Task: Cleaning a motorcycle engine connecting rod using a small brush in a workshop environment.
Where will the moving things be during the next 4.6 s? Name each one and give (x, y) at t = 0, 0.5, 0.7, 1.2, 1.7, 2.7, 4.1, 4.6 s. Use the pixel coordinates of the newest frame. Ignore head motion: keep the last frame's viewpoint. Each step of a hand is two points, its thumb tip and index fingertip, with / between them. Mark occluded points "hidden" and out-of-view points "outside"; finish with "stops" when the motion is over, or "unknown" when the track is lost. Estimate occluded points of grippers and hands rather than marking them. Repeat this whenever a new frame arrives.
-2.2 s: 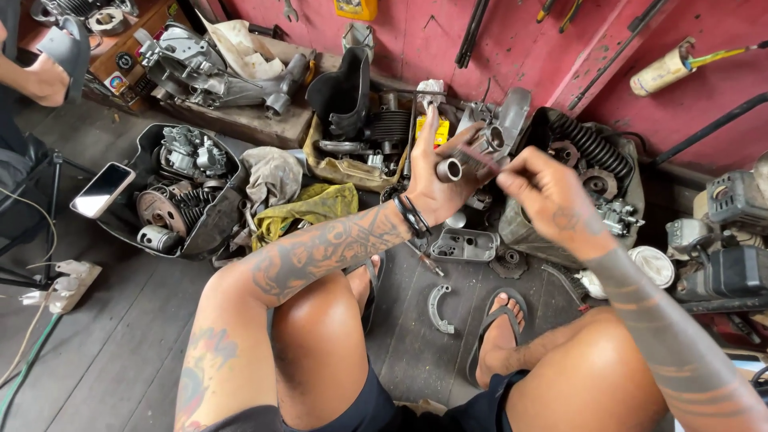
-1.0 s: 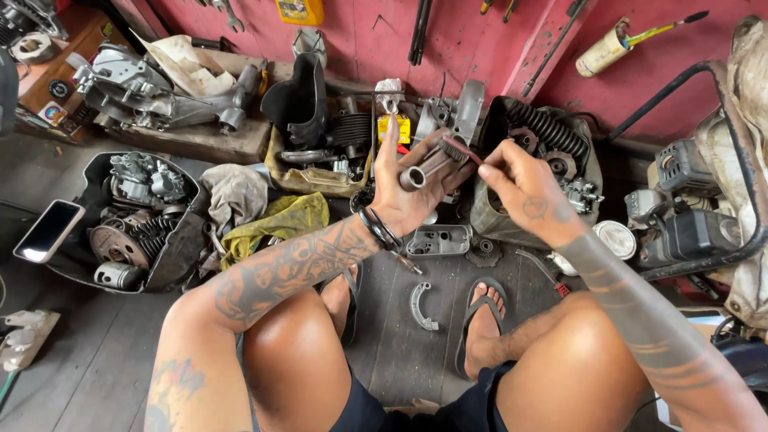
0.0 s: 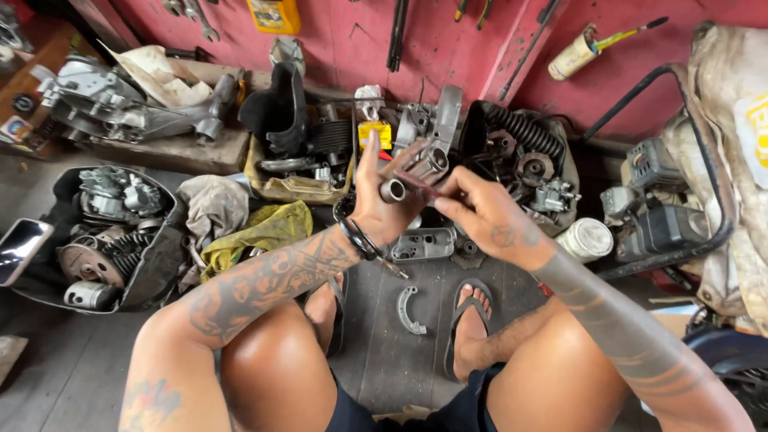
small red brush: (427, 188) (443, 184) (454, 169) (437, 184) (427, 191) (451, 170) (447, 168) (441, 173)
right hand: (443, 197)/(445, 196) (451, 196)/(454, 196) (461, 187)/(463, 187) (449, 195)/(449, 195) (438, 200)/(436, 204) (456, 190)/(454, 192) (453, 188)/(454, 191) (452, 186)/(456, 184)

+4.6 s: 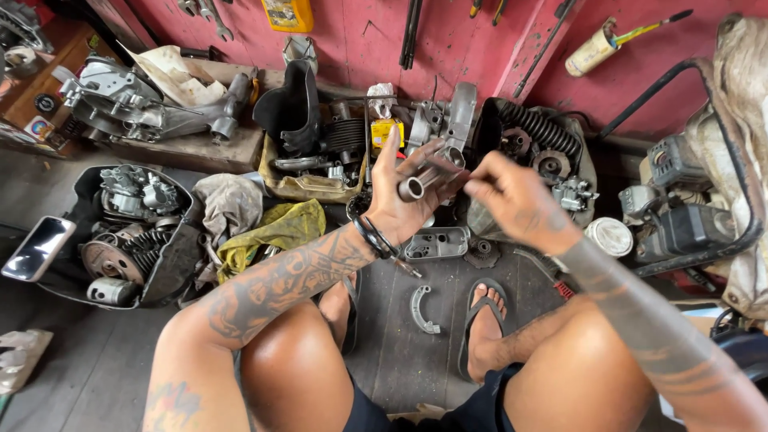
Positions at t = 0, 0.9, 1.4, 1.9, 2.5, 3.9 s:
metal connecting rod: (431, 175) (460, 202) (478, 194) (472, 200) (463, 194) (451, 210)
small red brush: (461, 173) (520, 146) (512, 170) (528, 152) (517, 182) (502, 197)
left hand: (396, 130)/(442, 143) (455, 208)/(488, 147) (467, 219)/(490, 145) (472, 191)/(491, 193) (461, 189)/(464, 196) (452, 211)/(449, 212)
right hand: (473, 186)/(476, 184) (503, 176)/(499, 156) (498, 180)/(492, 164) (509, 166)/(505, 149) (523, 186)/(535, 176) (518, 193)/(520, 190)

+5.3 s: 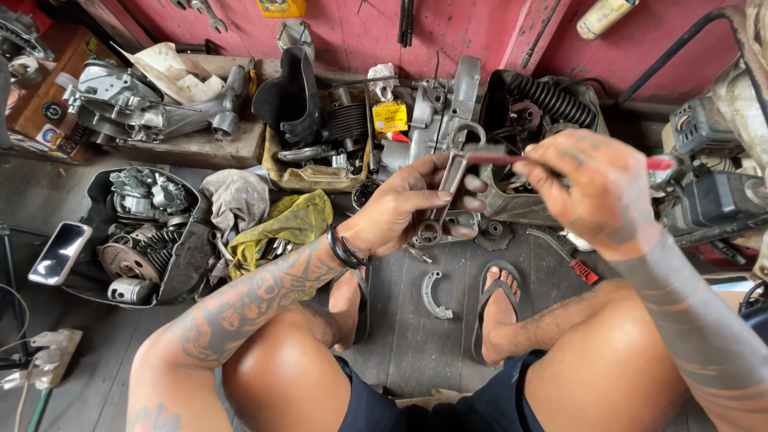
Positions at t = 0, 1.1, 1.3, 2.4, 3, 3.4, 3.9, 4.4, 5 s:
metal connecting rod: (450, 182) (466, 184) stops
small red brush: (514, 160) (506, 163) (501, 175) (542, 131) (537, 142) (543, 144) (538, 150) (542, 147) (525, 166)
left hand: (454, 200)/(471, 164) (461, 198)/(490, 159) (460, 202)/(491, 165) (463, 209)/(483, 163) (454, 209)/(483, 169) (456, 209)/(483, 171) (454, 206)/(480, 163) (461, 213)/(482, 164) (463, 216)/(472, 157)
right hand: (509, 170)/(520, 160) (515, 167)/(520, 157) (511, 169)/(517, 160) (538, 144)/(539, 141) (544, 140)/(544, 135) (544, 147)/(545, 142) (538, 163)/(542, 150) (538, 159)/(547, 147) (536, 162)/(540, 151)

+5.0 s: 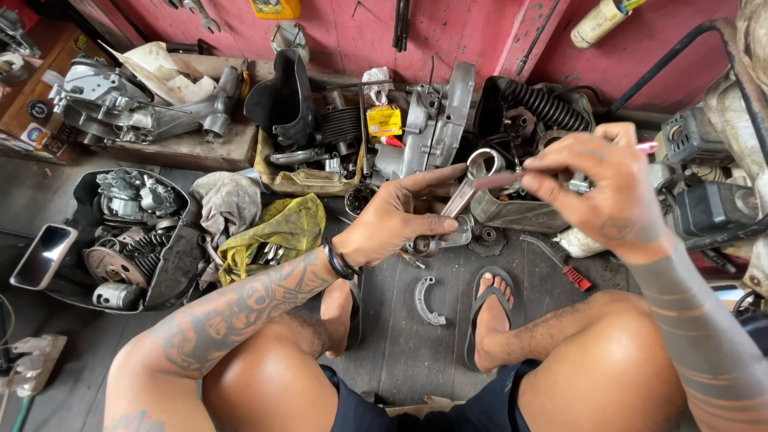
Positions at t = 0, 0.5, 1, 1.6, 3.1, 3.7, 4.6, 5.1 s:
metal connecting rod: (457, 200) (450, 196) (450, 193) (451, 197) (440, 190) (448, 195) (454, 212) (456, 210)
small red brush: (518, 178) (515, 181) (514, 183) (540, 161) (532, 172) (538, 176) stops
left hand: (455, 228)/(465, 167) (450, 219)/(457, 171) (447, 216)/(456, 173) (448, 220)/(458, 177) (438, 206)/(447, 174) (446, 210)/(458, 179) (453, 227)/(465, 195) (457, 227)/(467, 192)
right hand: (529, 173)/(533, 162) (527, 179)/(528, 170) (526, 180)/(530, 165) (535, 173)/(542, 155) (532, 176)/(539, 163) (538, 182)/(545, 166) (540, 181)/(542, 165) (543, 188)/(547, 174)

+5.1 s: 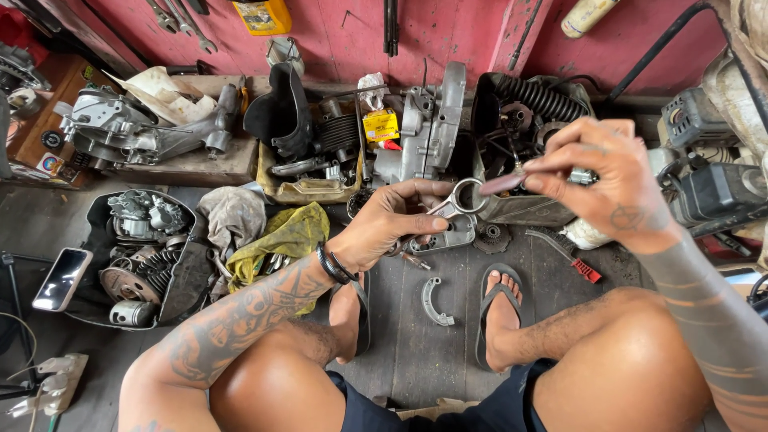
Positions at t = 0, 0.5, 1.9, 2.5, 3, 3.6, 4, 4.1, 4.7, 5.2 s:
metal connecting rod: (444, 209) (450, 217) (446, 212) (453, 217) (471, 227) (456, 220) (455, 223) (457, 223) (454, 222) (447, 213)
small red brush: (524, 176) (515, 180) (497, 202) (502, 206) (497, 209) (524, 190) (527, 208) (536, 186) (527, 194) (516, 203)
left hand: (445, 226)/(455, 190) (452, 237)/(461, 200) (434, 216)/(438, 208) (433, 222)/(454, 201) (448, 234)/(470, 223) (437, 233)/(452, 228) (440, 237)/(452, 231) (443, 243)/(454, 236) (441, 241)/(447, 238) (439, 225)/(446, 226)
right hand: (529, 182)/(532, 168) (521, 185)/(522, 171) (503, 198)/(508, 185) (505, 204)/(509, 189) (504, 210)/(502, 196) (524, 194)/(525, 189) (529, 208)/(528, 194) (531, 198)/(532, 185) (529, 198)/(525, 187) (523, 204)/(523, 185)

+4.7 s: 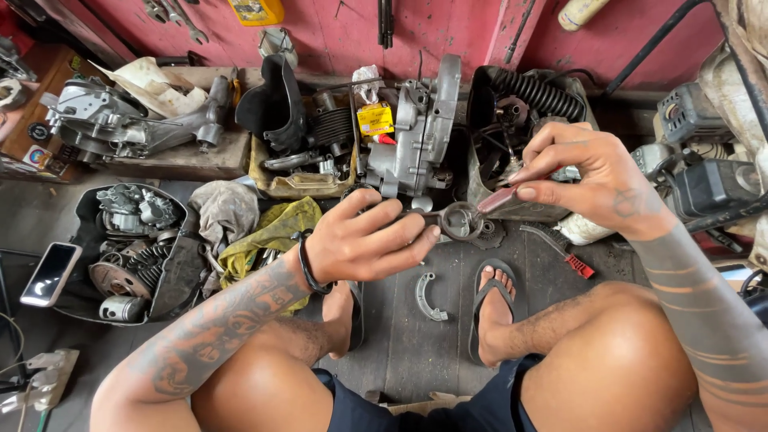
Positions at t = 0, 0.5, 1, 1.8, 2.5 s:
small red brush: (515, 190) (503, 198) (489, 189) (492, 198) (512, 183)
left hand: (426, 237)/(432, 234) (424, 222)/(431, 222) (433, 237)/(421, 247) (416, 218)/(419, 220) (414, 206)/(430, 203)
right hand: (516, 194)/(512, 182) (510, 200)/(511, 180) (491, 193)/(493, 177) (501, 201)/(500, 184) (510, 199)/(517, 179)

